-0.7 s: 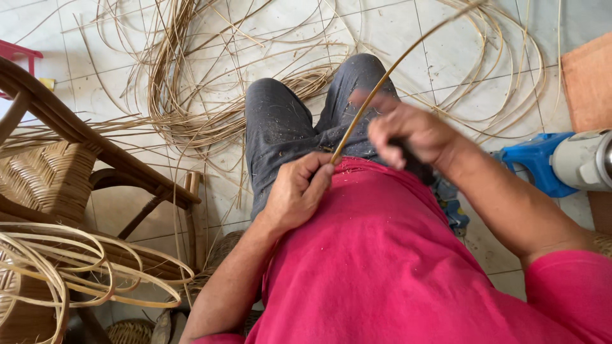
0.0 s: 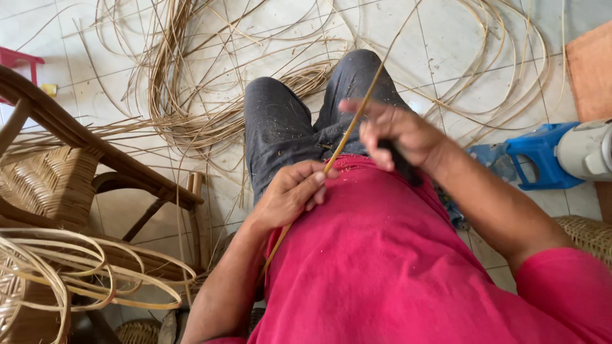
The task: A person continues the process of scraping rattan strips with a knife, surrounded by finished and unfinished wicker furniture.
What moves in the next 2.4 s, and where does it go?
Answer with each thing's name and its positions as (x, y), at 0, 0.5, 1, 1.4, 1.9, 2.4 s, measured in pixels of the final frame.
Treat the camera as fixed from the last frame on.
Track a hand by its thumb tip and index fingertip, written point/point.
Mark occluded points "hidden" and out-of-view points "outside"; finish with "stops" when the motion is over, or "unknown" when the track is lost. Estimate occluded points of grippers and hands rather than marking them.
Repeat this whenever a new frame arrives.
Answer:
long rattan strip: (366, 99) (373, 88) (387, 76) (395, 79) (390, 68) (369, 73)
black-handled knife: (390, 151) (360, 112) (340, 131) (336, 141) (333, 135) (324, 139)
left hand: (320, 175)/(334, 177) (284, 198)/(288, 191) (338, 137)/(347, 133) (345, 147)/(350, 147) (331, 140)/(334, 150) (331, 141)/(337, 146)
right hand: (370, 129)/(344, 105) (363, 115)/(348, 102) (349, 138)/(336, 126) (344, 154)/(329, 122) (342, 150)/(330, 121) (339, 157)/(323, 131)

